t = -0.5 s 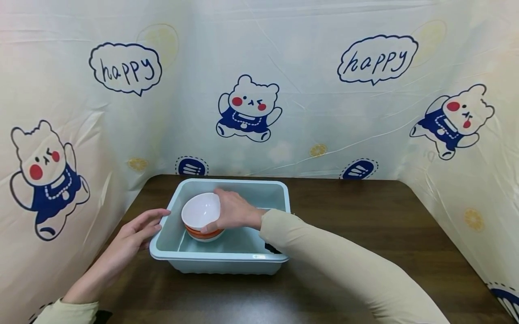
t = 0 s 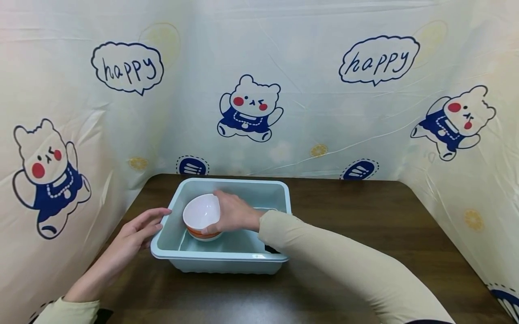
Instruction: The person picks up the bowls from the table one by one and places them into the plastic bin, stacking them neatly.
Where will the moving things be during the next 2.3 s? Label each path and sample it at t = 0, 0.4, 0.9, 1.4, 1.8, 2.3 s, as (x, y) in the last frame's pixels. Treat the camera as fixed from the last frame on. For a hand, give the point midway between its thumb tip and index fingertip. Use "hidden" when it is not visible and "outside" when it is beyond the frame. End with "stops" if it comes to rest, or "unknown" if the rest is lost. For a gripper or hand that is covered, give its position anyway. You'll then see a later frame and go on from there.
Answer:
right hand: (198, 214) (199, 215) (199, 215) (201, 201) (215, 201) (257, 211)

